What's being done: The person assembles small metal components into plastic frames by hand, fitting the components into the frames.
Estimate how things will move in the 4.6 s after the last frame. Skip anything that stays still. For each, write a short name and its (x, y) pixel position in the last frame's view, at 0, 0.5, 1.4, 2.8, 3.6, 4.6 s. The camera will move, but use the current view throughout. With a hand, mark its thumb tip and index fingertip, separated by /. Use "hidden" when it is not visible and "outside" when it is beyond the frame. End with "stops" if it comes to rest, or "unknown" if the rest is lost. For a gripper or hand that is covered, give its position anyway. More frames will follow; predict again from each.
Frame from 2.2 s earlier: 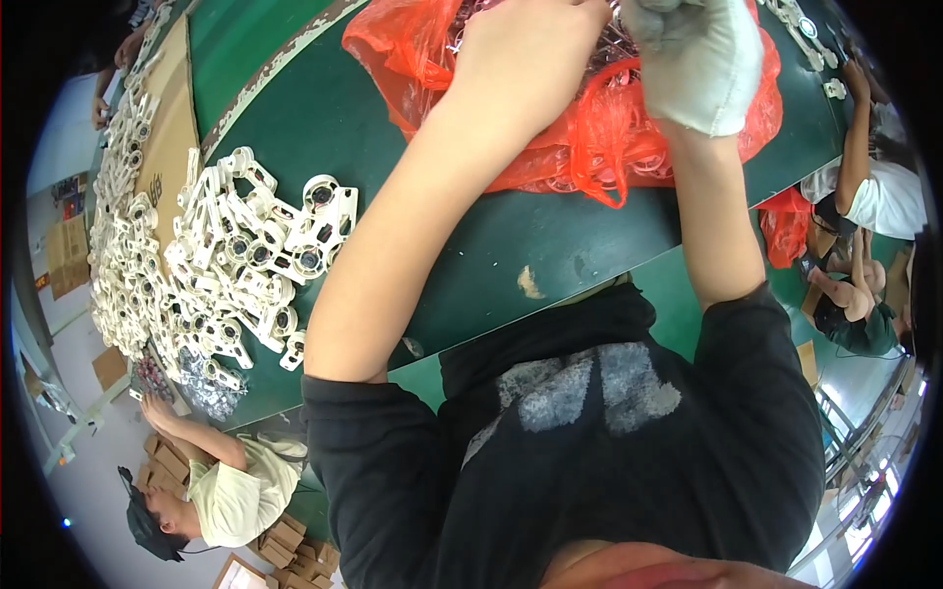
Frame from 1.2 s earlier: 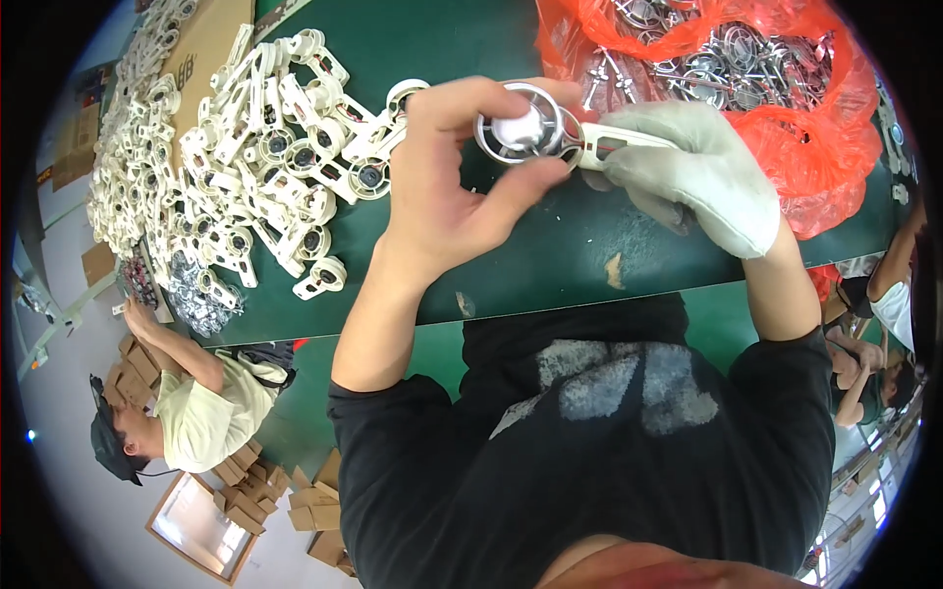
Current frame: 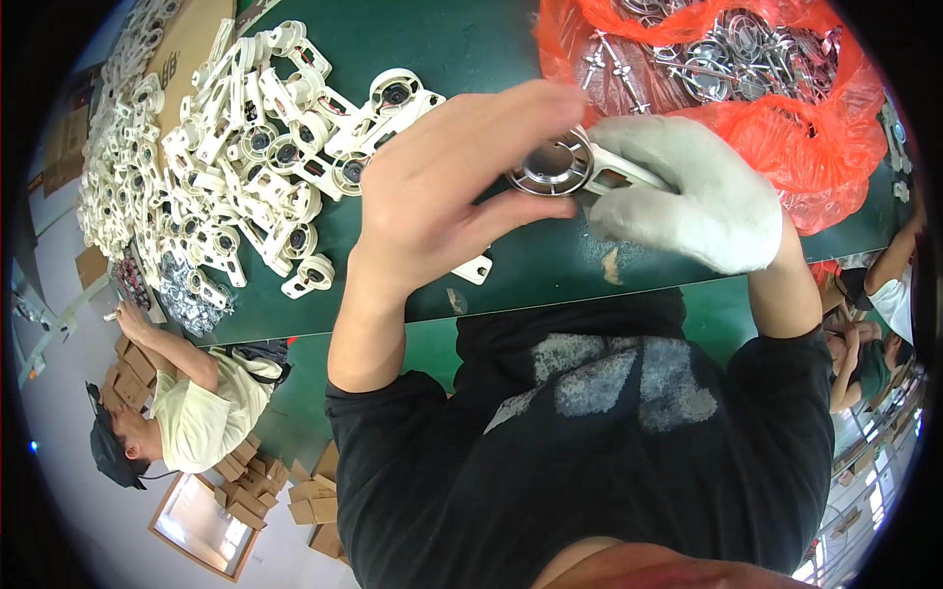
white plastic fan frame: (595, 166) (577, 160) hidden hidden hidden hidden
round chrome grille: (551, 159) (571, 181) hidden hidden hidden hidden
white plastic fan frame: (470, 268) (470, 268) (470, 268) (764, 25) (597, 139) (578, 130)
round chrome grille: hidden hidden hidden outside (551, 124) (562, 159)
left hand: (556, 198)/(562, 99) (601, 211)/(615, 132) (388, 184)/(353, 169) outside (552, 173)/(547, 76) (605, 223)/(608, 90)
right hand: (585, 203)/(593, 205) (559, 193)/(539, 162) (576, 153)/(564, 105) (713, 40)/(710, 10) (604, 151)/(584, 102) (553, 187)/(547, 160)

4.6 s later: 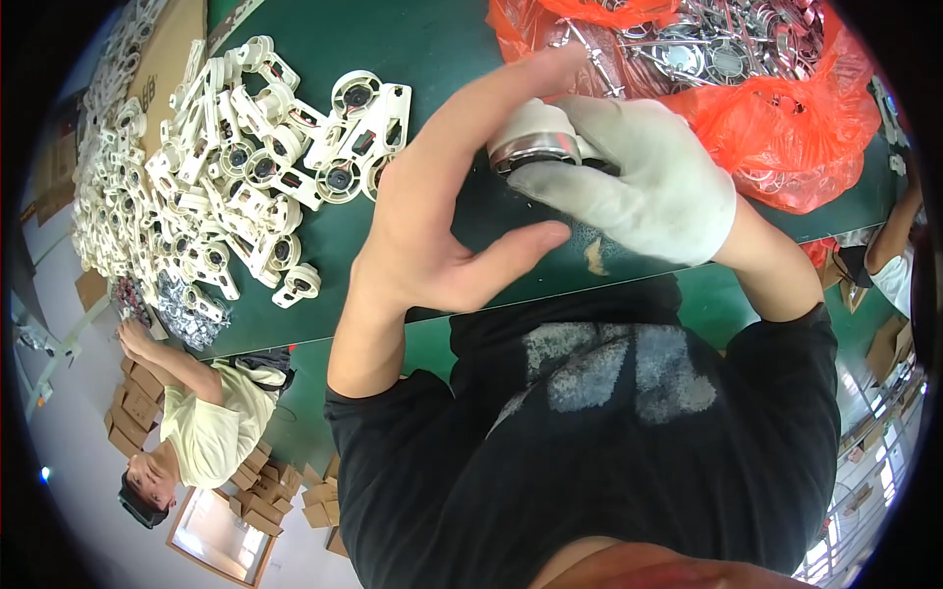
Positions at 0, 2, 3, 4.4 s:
white plastic fan frame: hidden (806, 55) (739, 39) (609, 120)
round chrome grille: hidden hidden outside (570, 80)
left hand: (581, 215)/(570, 76) outside outside (565, 123)/(563, 90)
right hand: (524, 182)/(520, 153) (707, 25)/outside (653, 49)/(652, 1) (597, 128)/(587, 97)

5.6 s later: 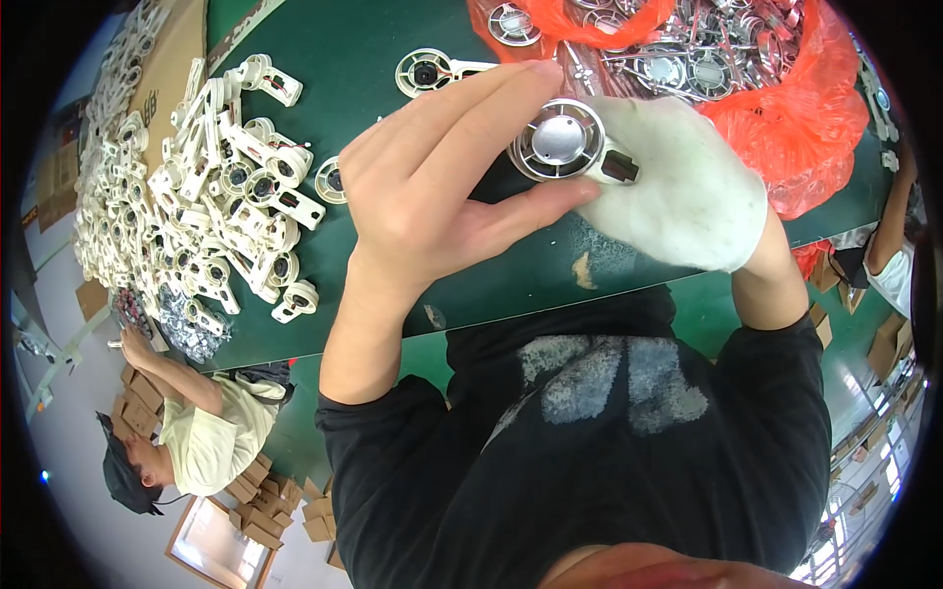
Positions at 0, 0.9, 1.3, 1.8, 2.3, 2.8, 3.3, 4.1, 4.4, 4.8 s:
white plastic fan frame: (604, 159) (552, 158) (481, 101) hidden hidden hidden hidden hidden hidden hidden
round chrome grille: (558, 140) (548, 177) (427, 86) hidden hidden hidden hidden hidden hidden hidden
white plastic fan frame: (446, 74) (446, 74) (444, 75) (442, 76) (690, 18) (628, 19) (588, 36) (614, 27) (616, 33) (596, 108)
round chrome grille: (511, 24) (511, 24) (511, 24) (511, 24) (511, 24) (502, 18) (495, 15) (502, 34) (513, 46) (556, 79)
left hand: (564, 163)/(532, 72) (573, 193)/(592, 126) (412, 48)/(416, 48) (427, 79)/(420, 43) outside (488, 50)/(476, 30) (457, 32)/(450, 23) (511, 57)/(490, 12) (507, 84)/(542, 18) (570, 136)/(564, 77)
right hand: (593, 183)/(551, 135) (540, 187)/(539, 154) (518, 167)/(519, 89) (535, 142)/(520, 71) (607, 57)/(622, 30) (597, 43)/(592, 16) (572, 59)/(587, 25) (595, 51)/(602, 18) (595, 56)/(602, 25) (560, 115)/(569, 77)

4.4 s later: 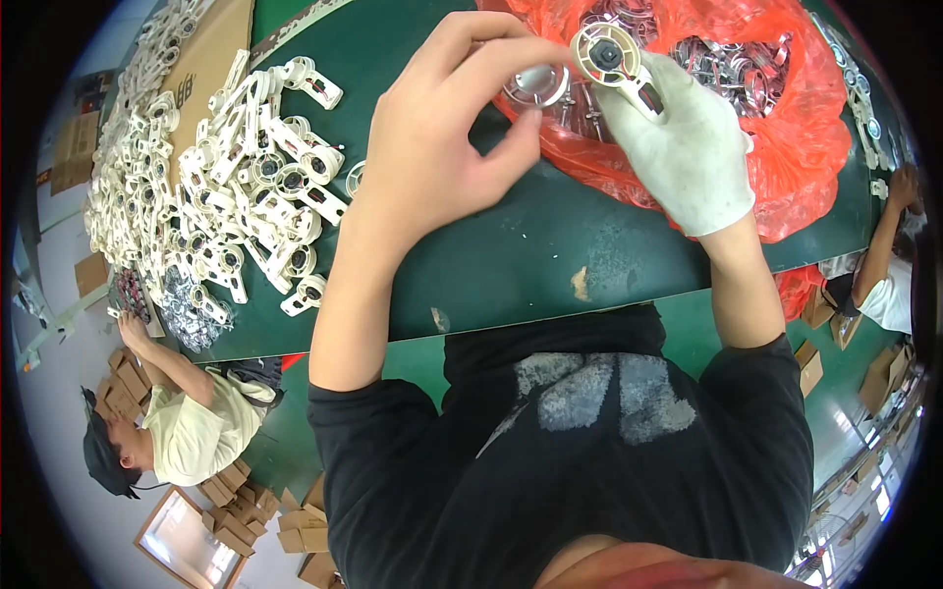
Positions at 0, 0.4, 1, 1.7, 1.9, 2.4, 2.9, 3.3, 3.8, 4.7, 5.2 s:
white plastic fan frame: (622, 72) (600, 136) (596, 140) (598, 140) (601, 141) (578, 143) (515, 121) hidden hidden hidden hidden
round chrome grille: (536, 78) (569, 109) (560, 118) (561, 119) (565, 120) (570, 162) (471, 108) hidden hidden hidden hidden
white plastic fan frame: (420, 180) (420, 180) (420, 180) (420, 180) (420, 180) (420, 180) (420, 180) (420, 180) (479, 214) (731, 149) (578, 113)
round chrome grille: hidden hidden hidden hidden hidden hidden hidden hidden hidden (737, 75) (450, 98)
left hand: (528, 111)/(563, 56) (577, 159)/(576, 107) (556, 156)/(567, 84) (562, 156)/(568, 87) (562, 155)/(572, 86) (594, 191)/(604, 97) (474, 69)/(484, 61) (397, 93)/(383, 72) (472, 230)/(470, 188) (723, 91)/(727, 62) (439, 110)/(477, 74)
right hand: (603, 91)/(611, 65) (570, 141)/(580, 109) (576, 145)/(581, 114) (576, 146)/(585, 116) (572, 155)/(580, 126) (550, 178)/(550, 142) (545, 166)/(557, 104) (553, 162)/(558, 107) (525, 184)/(497, 149) (643, 124)/(681, 58) (573, 123)/(588, 101)

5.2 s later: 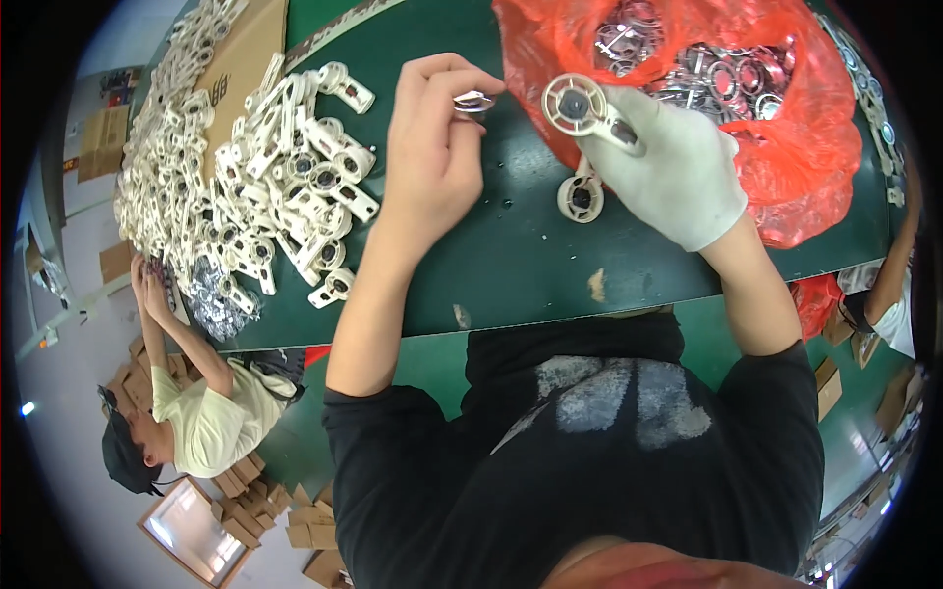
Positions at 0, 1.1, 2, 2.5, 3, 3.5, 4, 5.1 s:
white plastic fan frame: (592, 118) (590, 173) (597, 187) (549, 174) hidden hidden hidden hidden
round chrome grille: (473, 103) (550, 155) (584, 190) (543, 187) hidden hidden hidden hidden
white plastic fan frame: (582, 187) (582, 187) (582, 187) (582, 187) (570, 179) (547, 180) (553, 178) (578, 127)
round chrome grille: hidden hidden hidden hidden hidden hidden (670, 40) (525, 134)
left hand: (463, 115)/(497, 81) (555, 191)/(550, 125) (574, 221)/(578, 145) (552, 187)/(562, 149) outside (713, 79)/(740, 78) (649, 27)/(643, 15) (512, 120)/(501, 95)
right hand: (589, 127)/(603, 107) (572, 179)/(570, 143) (550, 215)/(561, 212) (549, 209)/(555, 188) (590, 171)/(562, 155) (587, 165)/(566, 152) (580, 171)/(558, 152) (578, 155)/(579, 107)

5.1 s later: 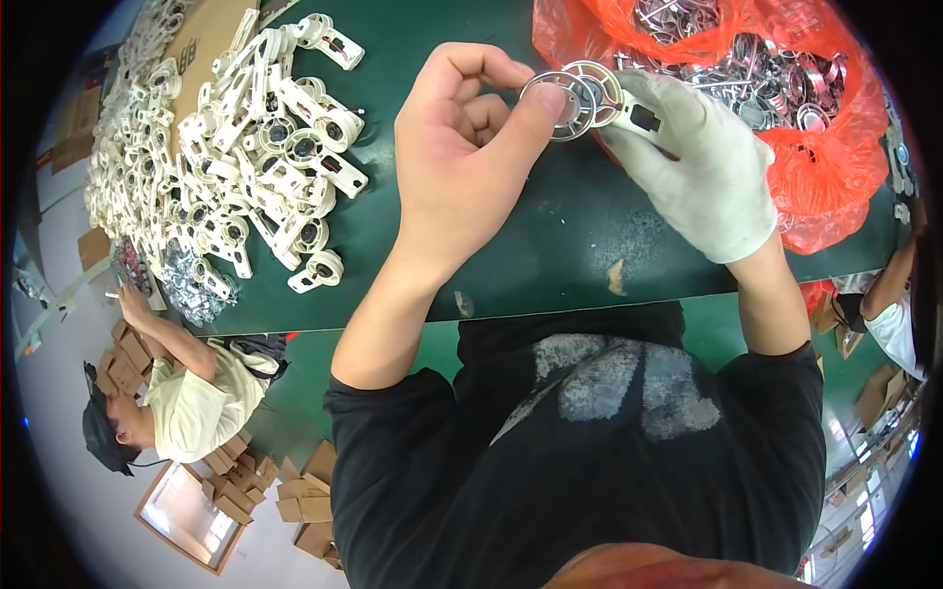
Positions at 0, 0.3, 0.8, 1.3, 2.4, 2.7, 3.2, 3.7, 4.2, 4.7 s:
white plastic fan frame: (613, 103) (604, 132) (614, 125) (617, 128) (591, 134) hidden hidden hidden hidden hidden
round chrome grille: (558, 106) (553, 117) (573, 107) (575, 112) (559, 132) hidden hidden hidden hidden hidden
white plastic fan frame: (330, 41) (330, 41) (330, 41) (330, 41) (330, 41) (330, 41) (339, 52) (740, 81) (684, 121) (644, 139)
left hand: (544, 89)/(531, 57) (553, 96)/(565, 67) (592, 146)/(577, 71) (576, 156)/(582, 63) (572, 105)/(571, 76) outside (340, 25)/(311, 17) outside outside (599, 107)/(614, 78)
right hand: (609, 134)/(619, 81) (597, 150)/(605, 102) (607, 143)/(616, 100) (606, 148)/(603, 85) (579, 177)/(596, 130) (570, 186)/(581, 146) (570, 188)/(580, 163) (651, 78)/(684, 10) (604, 139)/(639, 47) (619, 126)/(621, 97)

